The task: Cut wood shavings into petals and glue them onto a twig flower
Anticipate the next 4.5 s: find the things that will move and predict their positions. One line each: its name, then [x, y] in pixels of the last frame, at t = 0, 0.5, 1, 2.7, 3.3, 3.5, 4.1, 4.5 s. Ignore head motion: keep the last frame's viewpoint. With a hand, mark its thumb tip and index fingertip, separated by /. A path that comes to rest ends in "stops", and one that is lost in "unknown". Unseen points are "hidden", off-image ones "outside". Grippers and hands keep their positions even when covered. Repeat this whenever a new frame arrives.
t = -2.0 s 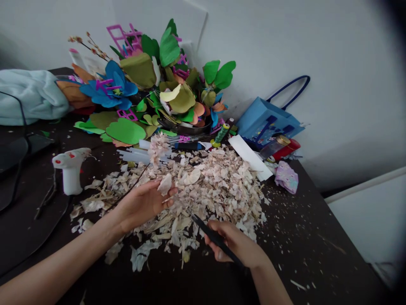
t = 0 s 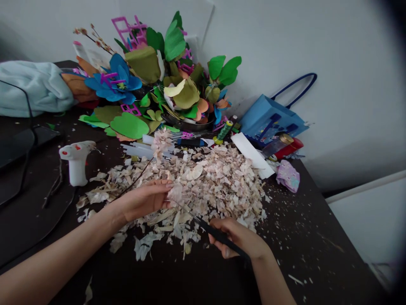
black-handled scissors: [207, 227] [213, 234] [211, 235] [210, 225] [194, 220] [194, 219] [191, 220] [191, 217]
pale wood shaving petal: [175, 195] [176, 201] [176, 202] [173, 180] [169, 173] [167, 171] [167, 171] [170, 172]
left hand: [174, 188]/[172, 186] [175, 193]/[174, 192] [176, 196]/[175, 193] [170, 178]/[169, 178] [167, 172]/[167, 172] [165, 173]/[169, 168] [165, 173]/[163, 174] [169, 177]/[164, 176]
right hand: [214, 256]/[213, 246] [212, 252]/[217, 250] [212, 255]/[219, 250] [209, 249]/[216, 241] [196, 246]/[191, 242] [197, 245]/[191, 242] [205, 240]/[187, 248] [206, 238]/[185, 246]

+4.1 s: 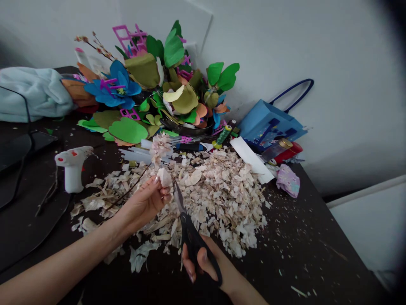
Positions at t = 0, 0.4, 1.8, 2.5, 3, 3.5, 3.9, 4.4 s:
pale wood shaving petal: [164, 178] [168, 179] [165, 179] [171, 184] [171, 185] [172, 185] [172, 185] [169, 180]
left hand: [162, 180]/[160, 181] [166, 184]/[161, 183] [169, 184]/[162, 182] [172, 190]/[165, 189] [172, 191]/[165, 188] [173, 189]/[167, 189] [172, 190]/[166, 189] [167, 185]/[165, 181]
right hand: [202, 252]/[184, 259] [204, 250]/[182, 257] [197, 253]/[174, 267] [199, 248]/[174, 264] [198, 250]/[173, 265] [197, 250]/[175, 264] [197, 251]/[177, 264] [204, 250]/[181, 260]

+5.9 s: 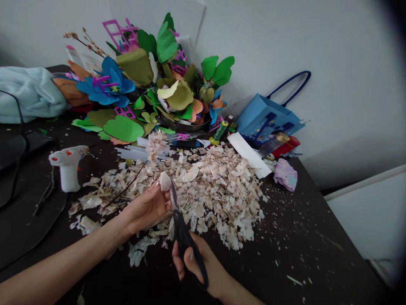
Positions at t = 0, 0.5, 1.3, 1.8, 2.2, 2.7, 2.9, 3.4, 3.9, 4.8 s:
right hand: [187, 251]/[176, 258] [190, 253]/[174, 259] [192, 253]/[173, 261] [193, 253]/[173, 261] [193, 255]/[174, 261] [191, 254]/[174, 261] [192, 255]/[175, 261] [189, 257]/[176, 263] [191, 260]/[176, 266] [191, 259]/[180, 266]

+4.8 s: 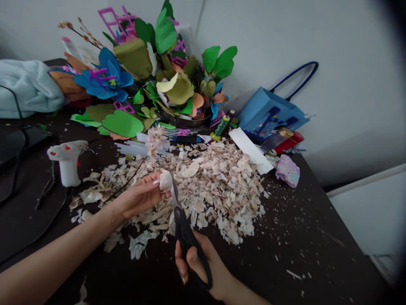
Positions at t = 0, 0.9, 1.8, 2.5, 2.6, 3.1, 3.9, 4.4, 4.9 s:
black-handled scissors: [183, 224] [189, 218] [215, 200] [211, 202] [212, 200] [205, 201] [204, 203] [203, 185] [198, 194]
pale wood shaving petal: [166, 180] [163, 179] [177, 201] [188, 218] [187, 218] [183, 227] [172, 206] [171, 205] [169, 200]
left hand: [160, 184]/[166, 177] [160, 181]/[167, 175] [173, 205]/[172, 205] [183, 224]/[184, 224] [183, 226]/[187, 225] [184, 219]/[179, 227] [171, 197]/[174, 201] [169, 197]/[173, 200] [166, 195]/[170, 193]
right hand: [190, 253]/[179, 259] [196, 247]/[180, 250] [194, 227]/[197, 218] [191, 231]/[193, 221] [191, 230]/[193, 219] [188, 235]/[190, 225] [215, 233]/[193, 230] [193, 204]/[190, 210] [207, 211]/[190, 221]

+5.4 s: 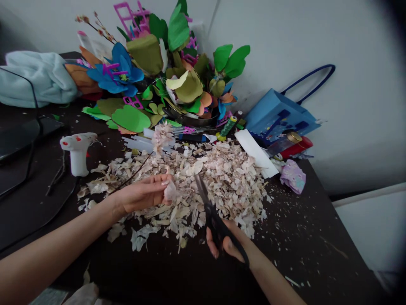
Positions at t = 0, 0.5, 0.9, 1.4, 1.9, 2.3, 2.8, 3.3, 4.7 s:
black-handled scissors: [213, 215] [210, 182] [196, 182] [207, 177] [202, 180] [200, 213] [187, 220] stops
pale wood shaving petal: [170, 191] [189, 214] [189, 212] [188, 206] [182, 199] [174, 186] [170, 180] stops
left hand: [169, 184]/[170, 187] [179, 213]/[184, 227] [181, 217]/[190, 225] [182, 205]/[190, 187] [183, 196]/[182, 195] [176, 185]/[175, 185] [172, 176]/[168, 178] [172, 177]/[168, 180] [175, 179]/[166, 183]
right hand: [226, 241]/[210, 243] [200, 201]/[197, 205] [191, 214]/[193, 207] [193, 203]/[197, 197] [185, 198]/[189, 198] [189, 234]/[195, 231] [180, 241]/[181, 246] [177, 238]/[180, 244] [178, 237]/[183, 243]

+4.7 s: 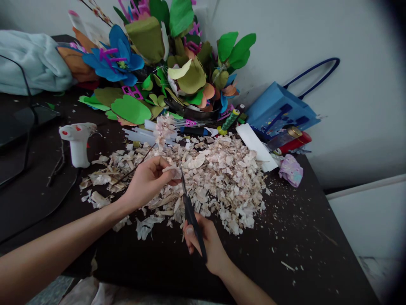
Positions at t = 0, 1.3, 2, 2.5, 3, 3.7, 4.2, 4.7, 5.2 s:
black-handled scissors: [190, 208] [190, 208] [190, 208] [190, 208] [200, 207] [189, 182] [198, 175] [200, 174] [207, 206]
pale wood shaving petal: [175, 173] [175, 175] [174, 175] [174, 176] [175, 181] [180, 204] [182, 198] [181, 197] [179, 186]
left hand: [180, 170]/[171, 174] [181, 174]/[174, 176] [182, 175]/[174, 178] [181, 175]/[174, 178] [183, 180]/[178, 186] [186, 207]/[183, 209] [188, 194]/[184, 196] [188, 192]/[182, 191] [182, 185]/[178, 184]
right hand: [184, 225]/[187, 232] [187, 228]/[188, 235] [187, 227]/[188, 235] [185, 229]/[189, 236] [192, 227]/[199, 227] [182, 204]/[184, 196] [187, 197]/[189, 189] [184, 194]/[191, 191] [203, 224]/[217, 222]

